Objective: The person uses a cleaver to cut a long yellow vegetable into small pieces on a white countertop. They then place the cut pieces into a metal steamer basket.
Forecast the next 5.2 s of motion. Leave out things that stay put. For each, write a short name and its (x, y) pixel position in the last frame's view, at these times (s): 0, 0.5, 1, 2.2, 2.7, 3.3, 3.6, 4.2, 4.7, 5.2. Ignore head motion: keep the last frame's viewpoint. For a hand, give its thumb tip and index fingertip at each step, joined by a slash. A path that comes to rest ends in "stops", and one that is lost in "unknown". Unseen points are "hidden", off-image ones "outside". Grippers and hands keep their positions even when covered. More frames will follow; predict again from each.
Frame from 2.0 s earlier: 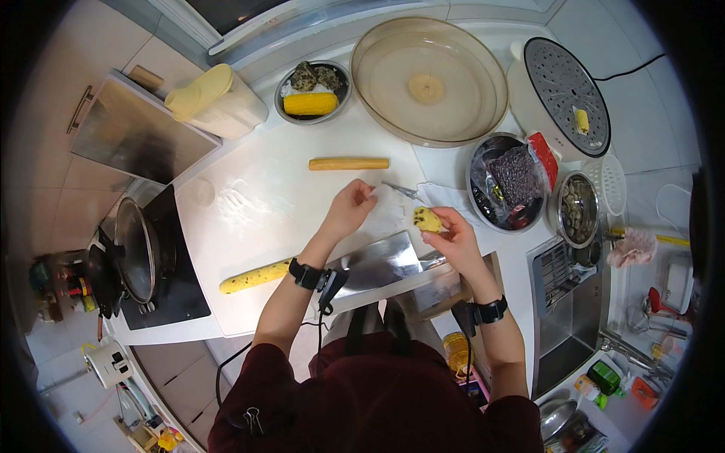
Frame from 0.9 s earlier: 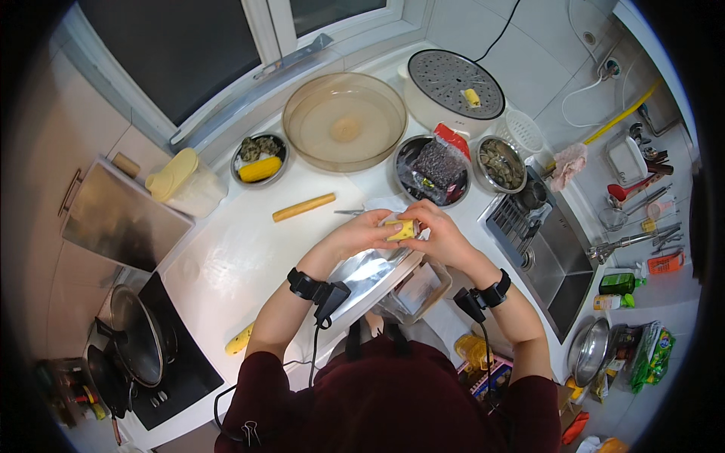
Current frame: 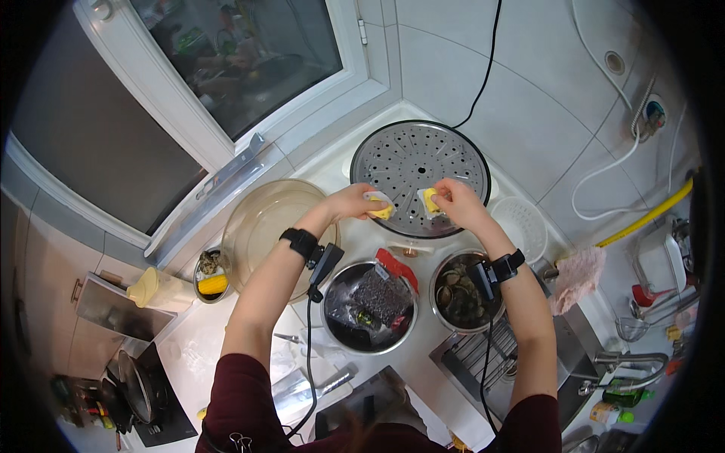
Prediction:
yellow dough piece: (381, 208) (397, 201) (399, 195) (393, 193) stops
small parchment paper square: (376, 198) (397, 208) (404, 200) (379, 211) hidden hidden hidden hidden hidden hidden
small parchment paper square: hidden hidden hidden hidden (278, 362) (278, 362) (278, 362) (286, 358) (260, 377) (255, 387)
left hand: (388, 205)/(380, 201) (403, 206)/(398, 191) (399, 208)/(386, 185) (289, 293)/(275, 271) (225, 389)/(218, 377) (239, 390)/(233, 379) (264, 382)/(260, 372) (289, 355)/(286, 350) (249, 397)/(235, 379) (258, 399)/(249, 386)
right hand: (431, 198)/(435, 190) (436, 197)/(439, 189) (438, 198)/(441, 188) (386, 303)/(386, 288) (334, 384)/(333, 372) (334, 330)/(333, 324) (311, 359)/(302, 342) (309, 377)/(303, 357) (273, 369)/(276, 367) (268, 379)/(269, 376)

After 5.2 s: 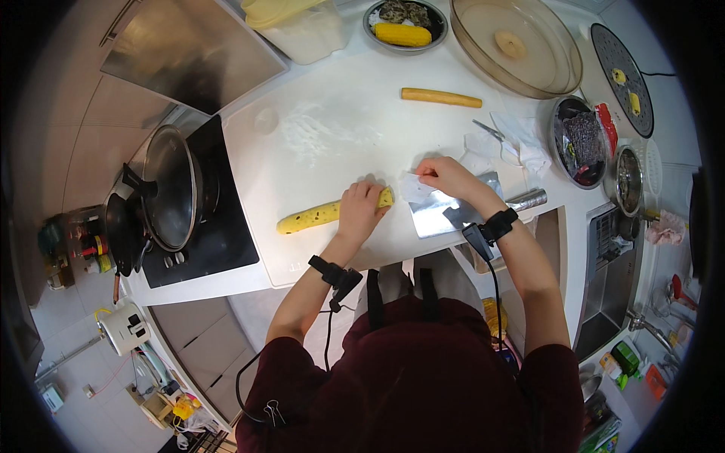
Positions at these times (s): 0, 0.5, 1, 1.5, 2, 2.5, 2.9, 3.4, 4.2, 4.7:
steel cleaver: (449, 211) (449, 211) (449, 211) (463, 204) (479, 219) (400, 237) (388, 235) (386, 235) (382, 230) (423, 216)
small parchment paper square: (413, 187) (377, 216) hidden hidden hidden hidden hidden hidden hidden hidden
left hand: (385, 209)/(383, 187) (374, 210)/(370, 188) (385, 208)/(382, 186) (358, 218)/(353, 196) (367, 211)/(364, 193) stops
right hand: (422, 181)/(422, 177) (382, 191)/(376, 185) (456, 188)/(445, 173) (511, 211)/(499, 187) (513, 252)/(507, 234) (414, 292)/(418, 276) (403, 290)/(405, 272) (400, 288)/(403, 270) (397, 283)/(401, 270) (445, 285)/(445, 264)

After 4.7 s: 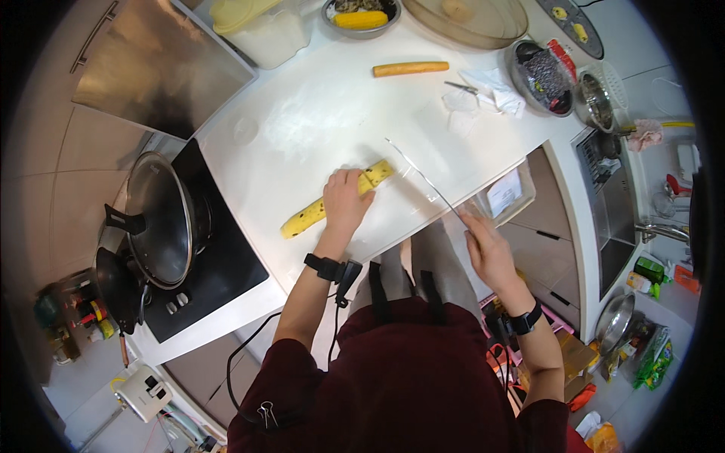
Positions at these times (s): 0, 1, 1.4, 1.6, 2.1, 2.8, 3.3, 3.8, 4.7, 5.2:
steel cleaver: (426, 179) (464, 111) (474, 123) stops
yellow dough piece: (379, 172) (379, 172) (375, 176) (395, 172) (451, 157) (454, 151) (454, 157) (442, 148) (442, 159) (437, 161)
small parchment paper square: hidden hidden hidden hidden (406, 169) (423, 161) (438, 163) (423, 151) (422, 155) (429, 172)
left hand: (370, 193)/(360, 173) (366, 195)/(357, 178) (368, 195)/(360, 177) (368, 198)/(359, 180) (421, 179)/(408, 160) (417, 163)/(416, 165) (438, 163)/(444, 156) (430, 160)/(432, 142) (422, 165)/(436, 147) (415, 141)/(438, 145)
right hand: (469, 238)/(463, 216) (473, 158)/(470, 133) (385, 184)/(370, 169) (405, 180)/(391, 167) (457, 171)/(449, 149) (452, 165)/(445, 142) (453, 171)/(447, 146) (440, 161)/(439, 134) (445, 170)/(429, 148) (440, 173)/(427, 151)

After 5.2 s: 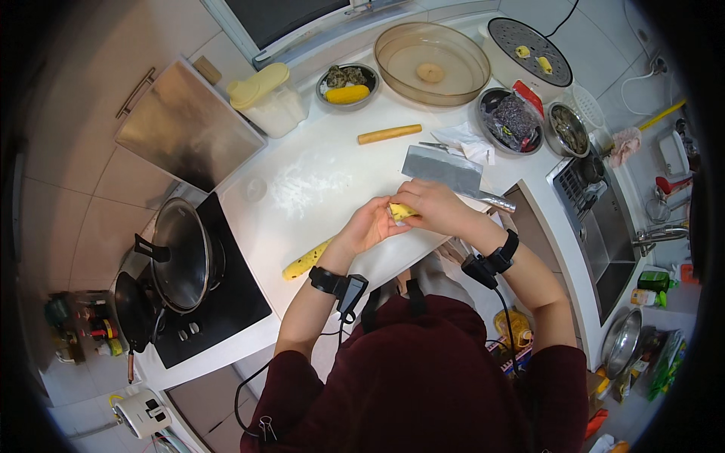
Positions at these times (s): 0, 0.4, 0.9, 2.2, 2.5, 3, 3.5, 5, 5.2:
yellow dough piece: (401, 211) (408, 215) (406, 220) (526, 111) (520, 53) (497, 45) (496, 47) (510, 38) (510, 38)
small parchment paper square: (399, 221) (405, 224) hidden (521, 121) (518, 59) (500, 53) (498, 55) hidden hidden
left hand: (387, 196)/(408, 198) (388, 196)/(409, 205) (388, 190)/(414, 203) (518, 125)/(520, 109) (517, 61)/(515, 50) (497, 53)/(493, 44) (494, 56)/(489, 45) (325, 262)/(313, 246) (316, 267)/(302, 255)
right hand: (407, 221)/(394, 204) (413, 229)/(401, 209) (408, 233)/(395, 210) (525, 126)/(524, 109) (526, 62)/(524, 50) (505, 51)/(502, 44) (504, 54)/(500, 46) (458, 213)/(458, 196) (469, 200)/(467, 182)

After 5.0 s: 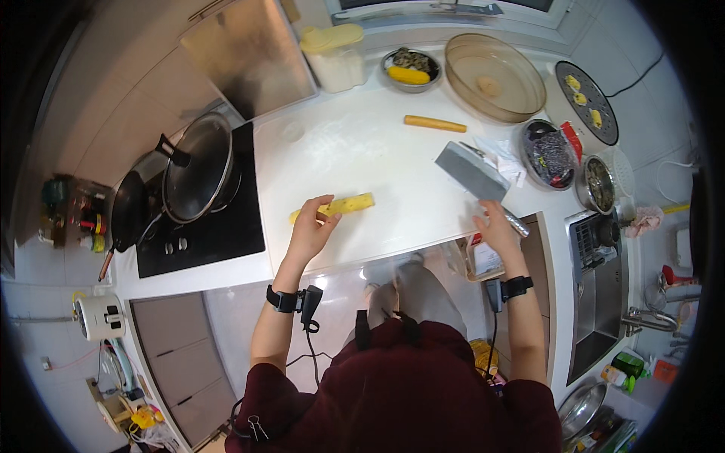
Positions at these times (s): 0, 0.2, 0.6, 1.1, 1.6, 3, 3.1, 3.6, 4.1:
steel cleaver: (475, 173) (475, 175) (469, 179) (520, 165) (484, 167) (353, 213) stops
small parchment paper square: hidden hidden hidden (461, 181) (417, 190) (392, 184) stops
left hand: (338, 217)/(331, 199) (326, 220)/(317, 204) (377, 203)/(374, 184) (451, 189)/(443, 178) (402, 204)/(398, 200) (351, 221)/(349, 205) stops
right hand: (475, 220)/(480, 204) (488, 213)/(492, 195) (493, 217)/(489, 194) (530, 219)/(531, 198) (506, 218)/(501, 198) (369, 268)/(372, 249) stops

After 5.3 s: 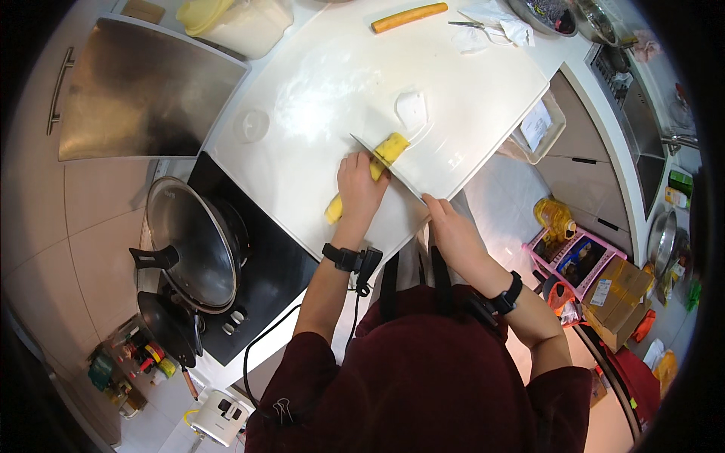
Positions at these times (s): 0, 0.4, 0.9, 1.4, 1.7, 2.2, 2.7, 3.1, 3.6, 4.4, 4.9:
steel cleaver: (391, 170) (417, 189) (481, 91) (455, 67) (454, 68) (465, 67) stops
long yellow speckled dough roll: (353, 190) (354, 189) (353, 190) (349, 196) (351, 199) (338, 199) stops
yellow dough piece: (392, 147) (392, 147) (394, 147) (391, 152) (397, 161) (362, 149) (396, 112) (434, 99) (509, 93) (588, 101) (593, 89)
small parchment paper square: (411, 110) (411, 110) (411, 110) (411, 110) (411, 110) (406, 114) (418, 109) (465, 87) (538, 106) (604, 112) hidden
left hand: (383, 173)/(372, 160) (384, 171)/(373, 156) (400, 162)/(387, 137) (397, 164)/(384, 145) (402, 172)/(391, 151) (351, 144)/(360, 137) (416, 116)/(389, 99) (451, 112)/(437, 79) (514, 108)/(524, 76) (591, 112)/(601, 90) (602, 108)/(605, 80)
right hand: (439, 224)/(426, 196) (473, 239)/(460, 216) (530, 145)/(516, 123) (499, 101)/(488, 86) (499, 110)/(488, 88) (404, 113)/(411, 100) (416, 122)/(406, 109) (455, 100)/(434, 90) (521, 96)/(490, 88) (585, 85)/(569, 85) (593, 62)/(572, 71)

